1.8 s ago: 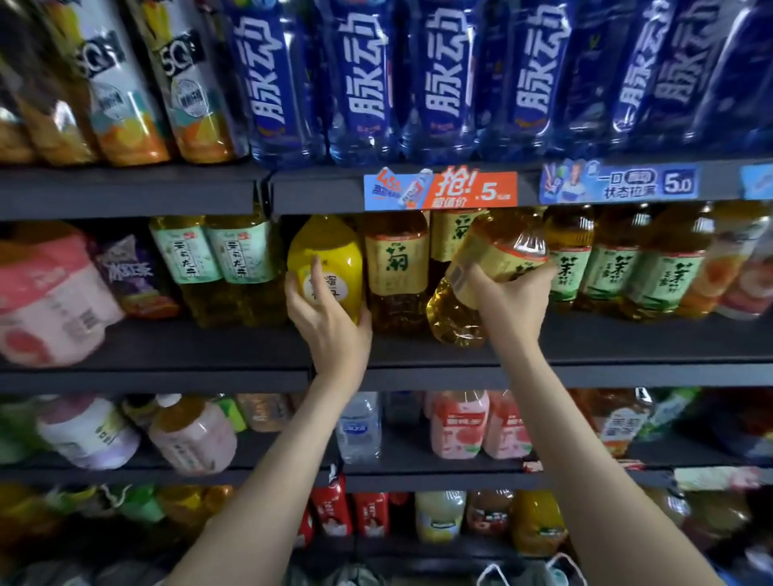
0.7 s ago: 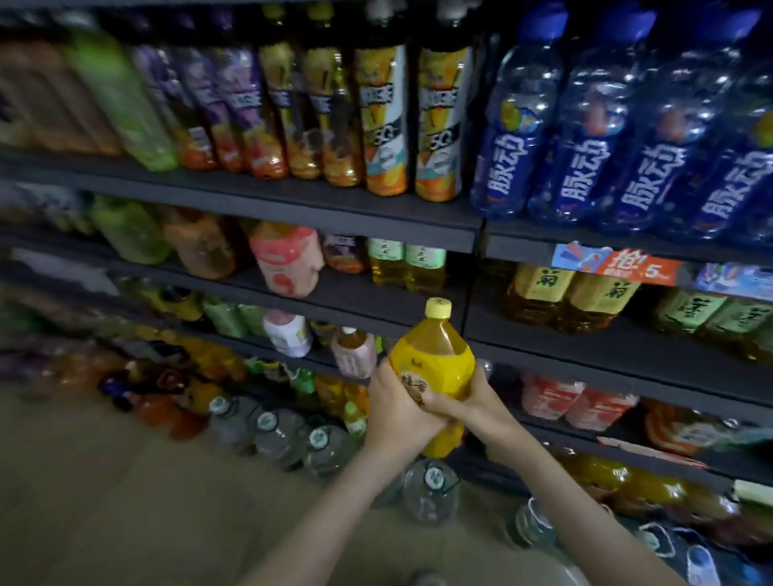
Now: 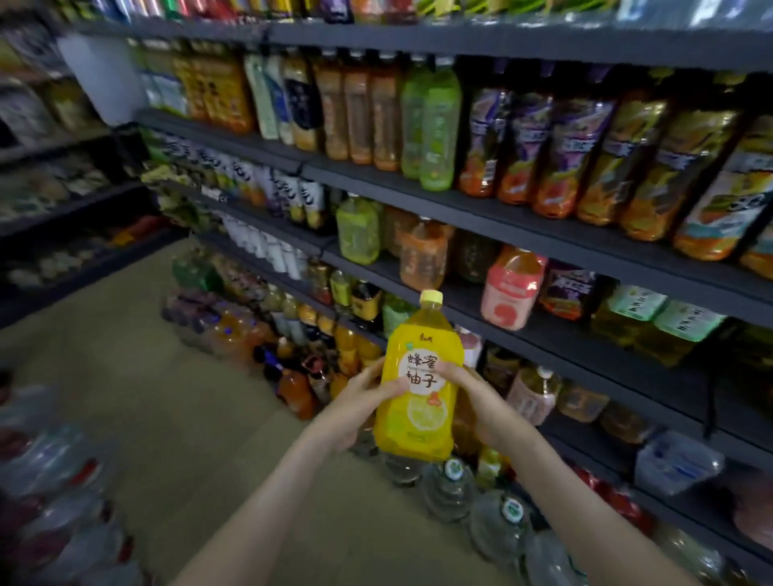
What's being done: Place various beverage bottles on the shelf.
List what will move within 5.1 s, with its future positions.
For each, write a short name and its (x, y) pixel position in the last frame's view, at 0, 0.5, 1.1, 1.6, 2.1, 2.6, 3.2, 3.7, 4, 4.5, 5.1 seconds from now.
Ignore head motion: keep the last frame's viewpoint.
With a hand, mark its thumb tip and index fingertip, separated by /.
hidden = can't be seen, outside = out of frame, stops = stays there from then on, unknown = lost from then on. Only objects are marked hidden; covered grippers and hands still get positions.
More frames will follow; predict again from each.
yellow honey pomelo drink bottle: (420, 381) (272, 328) (249, 282) (331, 310) (358, 331) (370, 338) (370, 335) (359, 316) (357, 311) (363, 302) (361, 299)
dark lemon tea bottle with yellow label: (366, 302) (366, 302) (366, 302) (366, 302) (366, 302) (370, 296) (346, 313) (312, 304) (321, 301) (333, 304) (351, 326)
pear water bottle with lime-green label: (342, 290) (342, 290) (342, 290) (342, 290) (328, 292) (309, 307) stops
left hand: (411, 382)/(402, 361) (262, 318)/(274, 324) (242, 278)/(254, 281) (312, 296)/(316, 288) (345, 302)/(330, 285) (369, 304)/(350, 277) (343, 322)/(332, 296) (313, 306)/(297, 283) (320, 305)/(307, 281) (332, 307)/(321, 282) (332, 334)/(334, 306)
right hand: (427, 363)/(418, 363) (265, 309)/(276, 316) (240, 273)/(256, 277) (319, 303)/(348, 308) (345, 332)/(372, 323) (354, 339)/(384, 331) (355, 335)/(386, 328) (343, 315)/(376, 309) (342, 314)/(378, 306) (362, 305)/(372, 297) (328, 338)/(355, 319)

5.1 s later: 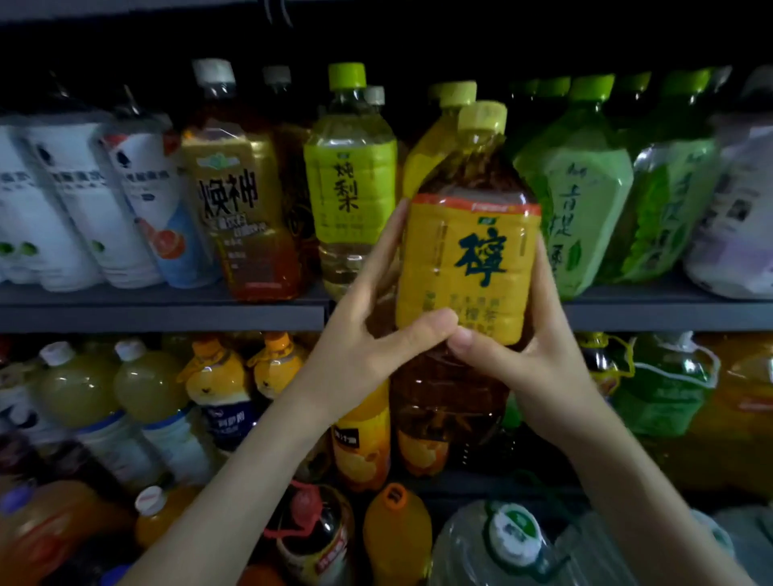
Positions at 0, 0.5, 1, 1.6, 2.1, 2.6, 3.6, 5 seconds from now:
dark lemon tea bottle with yellow label: (465, 275) (555, 291) hidden hidden hidden hidden outside hidden
left hand: (459, 306)/(410, 197) (584, 296)/(499, 196) unknown
right hand: (442, 337)/(507, 215) (572, 339)/(599, 217) unknown

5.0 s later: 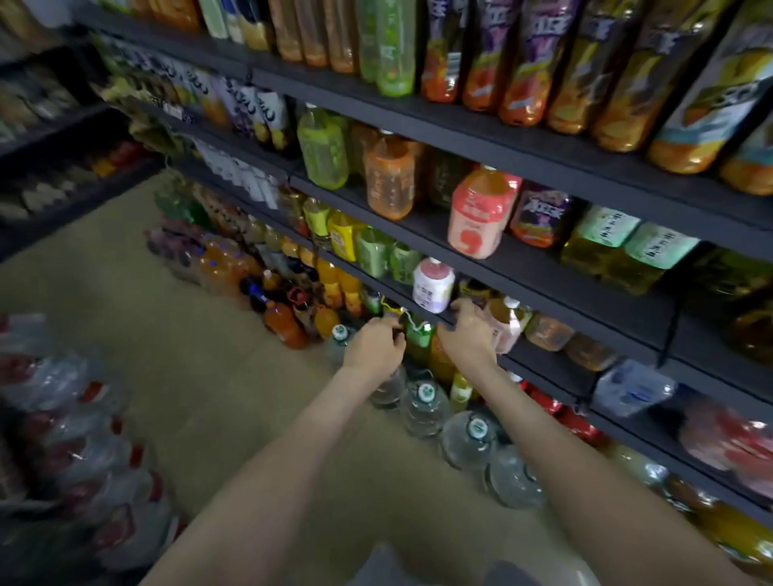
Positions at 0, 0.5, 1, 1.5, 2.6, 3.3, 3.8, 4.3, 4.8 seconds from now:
amber tea bottle with pale pink label: (507, 323) (507, 323) (507, 323) (507, 323) (507, 323) (507, 323) (502, 321) (438, 332) (329, 263)
left hand: (399, 331)/(395, 321) (351, 239)/(349, 234) (346, 236)/(347, 236) (379, 269)/(383, 261) (401, 296)/(408, 270) (416, 283)/(410, 279) (437, 330)/(438, 324) (376, 297)/(375, 295) (284, 243)/(281, 244)
right hand: (444, 324)/(453, 305) (386, 235)/(399, 219) (378, 270)/(396, 266) (409, 261)/(453, 275) (396, 277)/(433, 283) (416, 275)/(451, 276) (477, 310)/(528, 321) (414, 321)/(461, 330) (309, 258)/(347, 257)

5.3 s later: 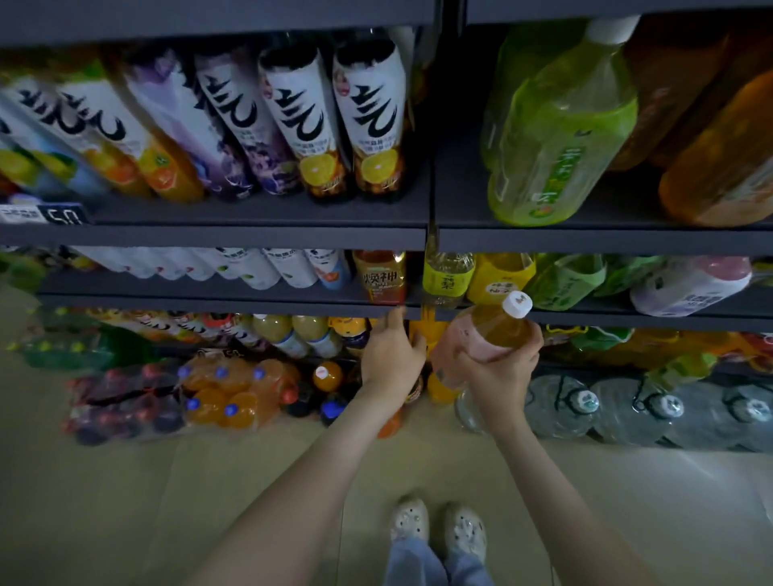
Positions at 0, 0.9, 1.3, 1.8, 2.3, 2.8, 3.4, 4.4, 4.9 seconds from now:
pear water bottle with lime-green label: (448, 278) (413, 308) (360, 308) (357, 300) (365, 303) (429, 327) outside outside outside
amber tea bottle with pale pink label: (481, 341) (496, 326) (444, 290) (446, 270) (445, 266) (450, 278) stops
left hand: (416, 326)/(398, 302) (440, 320)/(385, 292) (383, 318)/(324, 297) (380, 308)/(321, 286) (390, 314)/(332, 288) (461, 348)/(393, 301) outside unknown
right hand: (457, 349)/(522, 319) (475, 340)/(533, 305) (413, 296)/(474, 273) (408, 284)/(480, 267) (410, 284)/(476, 259) (426, 402)/(454, 320) outside outside outside

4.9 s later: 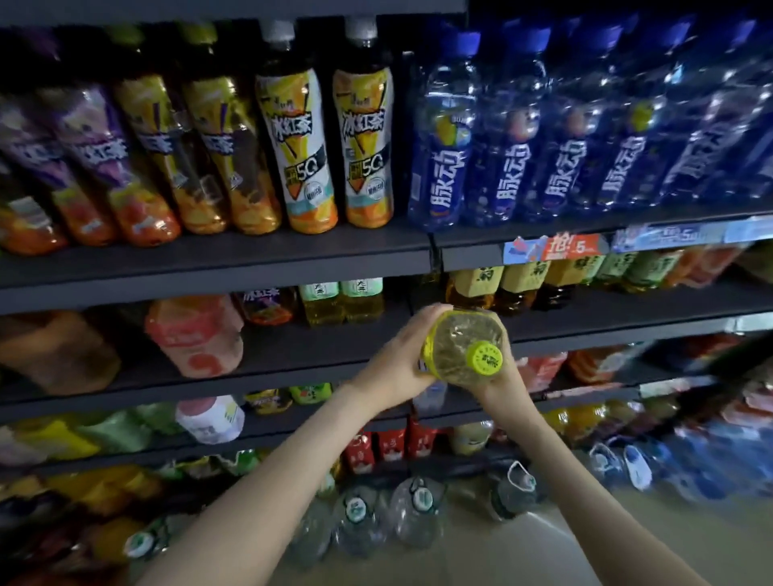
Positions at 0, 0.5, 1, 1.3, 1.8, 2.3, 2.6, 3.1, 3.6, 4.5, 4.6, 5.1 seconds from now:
pear water bottle with lime-green label: (463, 348) (446, 306) (438, 287) (434, 281) (434, 291) (434, 291) (434, 291) hidden hidden hidden hidden hidden
left hand: (453, 370)/(450, 307) (450, 328)/(431, 272) (429, 309)/(413, 286) (418, 305)/(411, 278) (413, 367)/(407, 358) (266, 425)/(266, 421) (63, 439)/(73, 437) outside outside outside outside unknown
right hand: (448, 369)/(474, 321) (442, 328)/(461, 289) (442, 310)/(462, 290) (449, 310)/(466, 288) (431, 370)/(430, 355) (313, 419)/(314, 413) (131, 434)/(139, 420) outside outside outside outside outside

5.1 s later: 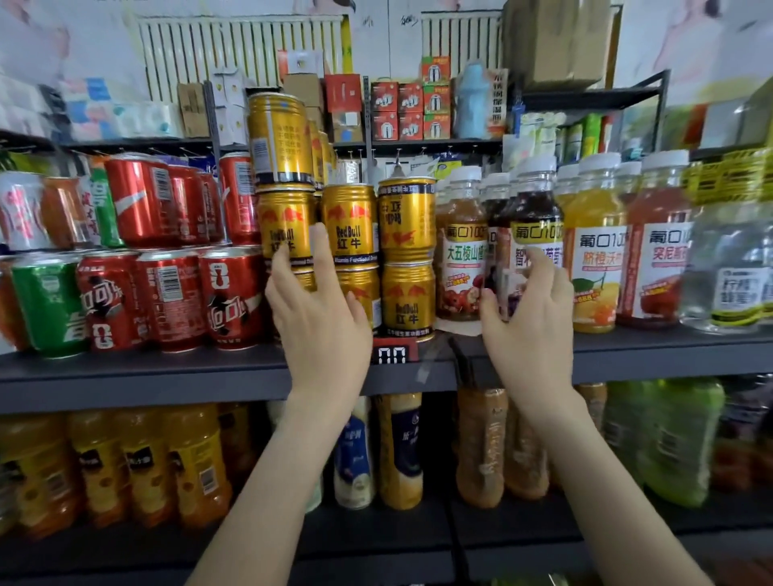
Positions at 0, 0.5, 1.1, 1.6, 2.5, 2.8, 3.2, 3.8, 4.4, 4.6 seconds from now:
clear lemon honey water bottle with yellow cap: hidden hidden outside outside outside outside outside (771, 249) outside outside
left hand: (346, 293)/(315, 226) (542, 287)/(514, 215) (567, 296)/(554, 210) (640, 305)/(665, 224) (770, 311)/outside outside outside outside outside outside
right hand: (486, 288)/(528, 245) (540, 299)/(563, 253) (597, 297)/(641, 236) (691, 302)/(710, 237) (755, 293)/outside outside (743, 196)/outside (765, 200)/(765, 193) outside outside

